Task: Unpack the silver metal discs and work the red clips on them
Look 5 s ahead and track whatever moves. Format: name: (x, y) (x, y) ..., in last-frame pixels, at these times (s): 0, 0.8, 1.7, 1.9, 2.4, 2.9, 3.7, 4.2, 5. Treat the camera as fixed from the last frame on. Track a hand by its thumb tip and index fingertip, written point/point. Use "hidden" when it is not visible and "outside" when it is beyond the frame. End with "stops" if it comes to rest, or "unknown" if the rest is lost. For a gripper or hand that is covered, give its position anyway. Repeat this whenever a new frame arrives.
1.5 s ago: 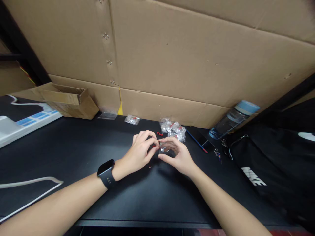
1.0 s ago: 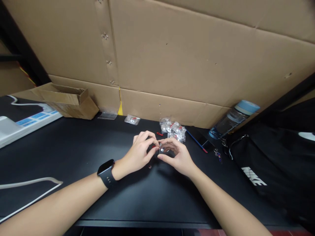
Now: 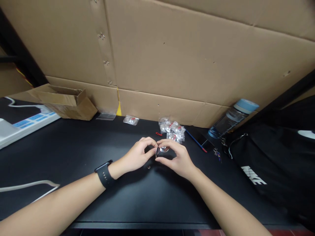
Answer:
silver metal disc with red clip: (158, 150) (157, 149) (158, 150) (158, 150) (155, 153) (156, 156) (153, 157) stops
silver metal disc: (162, 149) (160, 150) (161, 150) (161, 150) (163, 148) (162, 148) (162, 147) (163, 147) (166, 156)
left hand: (158, 148)/(158, 152) (156, 148)/(158, 150) (158, 148)/(157, 152) (161, 151)/(160, 147) (160, 155)/(163, 155) (160, 153)/(160, 154) (154, 153)/(151, 154) (145, 145)/(146, 142) (150, 165)/(149, 169)
right hand: (157, 159)/(158, 149) (157, 159)/(158, 148) (161, 153)/(159, 154) (161, 154)/(160, 154) (165, 150)/(162, 150) (162, 153)/(160, 152) (162, 163)/(161, 153) (166, 158)/(162, 149) (169, 164)/(163, 151)

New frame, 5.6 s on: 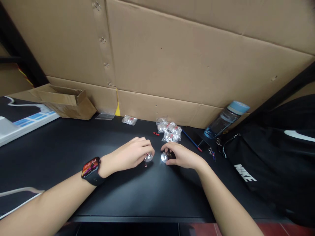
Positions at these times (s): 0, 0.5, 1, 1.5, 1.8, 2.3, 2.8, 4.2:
silver metal disc: (165, 157) (167, 156) (168, 157) (162, 152) (159, 142) (155, 143) (155, 143) (157, 153)
small red clip: (156, 134) (156, 134) (148, 137) (145, 142) (150, 143) (153, 142) hidden (160, 152)
left hand: (145, 154)/(152, 158) (149, 135)/(157, 131) (144, 136)/(146, 136) (143, 142)/(144, 143) (151, 143)/(152, 139) (151, 142)/(155, 144) (151, 143)/(154, 145) (150, 156)/(151, 154)
right hand: (167, 163)/(161, 152) (165, 161)/(161, 154) (171, 164)/(162, 155) (166, 158)/(160, 148) (160, 150)/(161, 137) (155, 153)/(157, 141) (154, 154)/(158, 142) (163, 151)/(163, 153)

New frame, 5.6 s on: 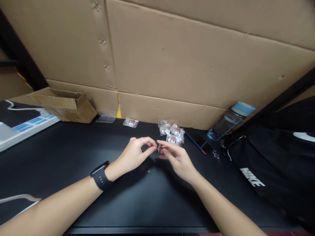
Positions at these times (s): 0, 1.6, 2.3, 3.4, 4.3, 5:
silver metal disc with red clip: (157, 149) (154, 165) (167, 162) (163, 157) hidden (158, 150)
silver metal disc: (160, 149) (155, 165) (168, 161) (163, 157) hidden (159, 150)
clear plastic bag: (106, 119) hidden (149, 142) (155, 150) (159, 154) (158, 149)
right hand: (163, 151)/(157, 142) (157, 171)/(151, 160) (171, 167)/(163, 162) (169, 161)/(163, 158) (161, 149)/(160, 143) (162, 154)/(161, 155)

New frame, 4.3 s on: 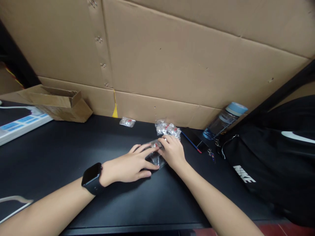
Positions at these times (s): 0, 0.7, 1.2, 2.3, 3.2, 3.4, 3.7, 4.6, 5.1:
silver metal disc with red clip: hidden (155, 149) (153, 147) (150, 132) (148, 127) stops
silver metal disc: hidden (156, 149) (154, 146) (150, 132) hidden hidden hidden hidden hidden
clear plastic bag: (156, 153) (154, 149) (153, 146) (150, 132) (148, 126) stops
clear plastic bag: (127, 122) (127, 122) (127, 122) (127, 122) (127, 122) (127, 122) (127, 122) (130, 125) (152, 148)
pair of silver discs with red clips: (127, 122) (127, 122) (127, 122) (127, 122) (127, 122) (127, 122) (127, 122) (129, 125) (151, 148)
left hand: (149, 173)/(160, 170) (149, 150)/(149, 151) (147, 147)/(149, 143) (147, 145)/(153, 137) (141, 156)/(150, 145) (139, 155)/(148, 145) (140, 155)/(149, 145) (127, 127)/(130, 126) (150, 152)/(154, 148)
right hand: (158, 148)/(157, 142) (159, 153)/(158, 154) (161, 151)/(156, 142) (160, 155)/(155, 151) (161, 170)/(159, 154) (165, 171)/(163, 157) (164, 170)/(163, 154) (155, 162)/(147, 156) (156, 147)/(153, 148)

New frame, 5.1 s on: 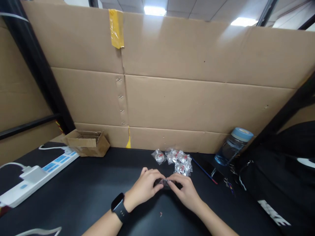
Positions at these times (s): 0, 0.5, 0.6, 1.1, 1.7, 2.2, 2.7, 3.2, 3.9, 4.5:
clear plastic bag: (165, 184) (160, 190) (162, 187) (163, 178) (164, 180) (165, 176) (163, 178) (136, 157) (138, 148) (135, 151)
pair of silver discs with red clips: (164, 184) (161, 181) (162, 182) (171, 195) stops
left hand: (164, 186)/(167, 182) (161, 175)/(163, 176) (162, 175)/(164, 175) (157, 167)/(153, 162) (159, 169)/(153, 164) (157, 168)/(154, 162) (157, 173)/(153, 167) (130, 161)/(135, 151) (141, 163)/(139, 154) (146, 165)/(149, 157)
right hand: (169, 181)/(165, 183) (166, 177)/(162, 179) (168, 177)/(164, 178) (172, 175)/(174, 165) (170, 178)/(166, 173) (171, 178)/(170, 162) (171, 179)/(169, 162) (173, 177)/(173, 161) (174, 181)/(171, 167) (174, 184)/(168, 173)

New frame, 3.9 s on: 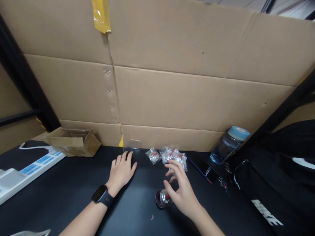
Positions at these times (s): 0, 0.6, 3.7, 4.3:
silver metal disc with red clip: (154, 155) (154, 155) hidden (160, 189)
clear plastic bag: (154, 155) (154, 155) (164, 170) (159, 177)
clear plastic bag: (132, 147) (126, 150) stops
left hand: (134, 162)/(132, 153) (140, 164)/(143, 156) (161, 175)/(162, 168) (158, 174)/(155, 159)
right hand: (168, 181)/(165, 167) (167, 185)/(162, 173) (174, 169)/(171, 165) (170, 172)/(170, 166)

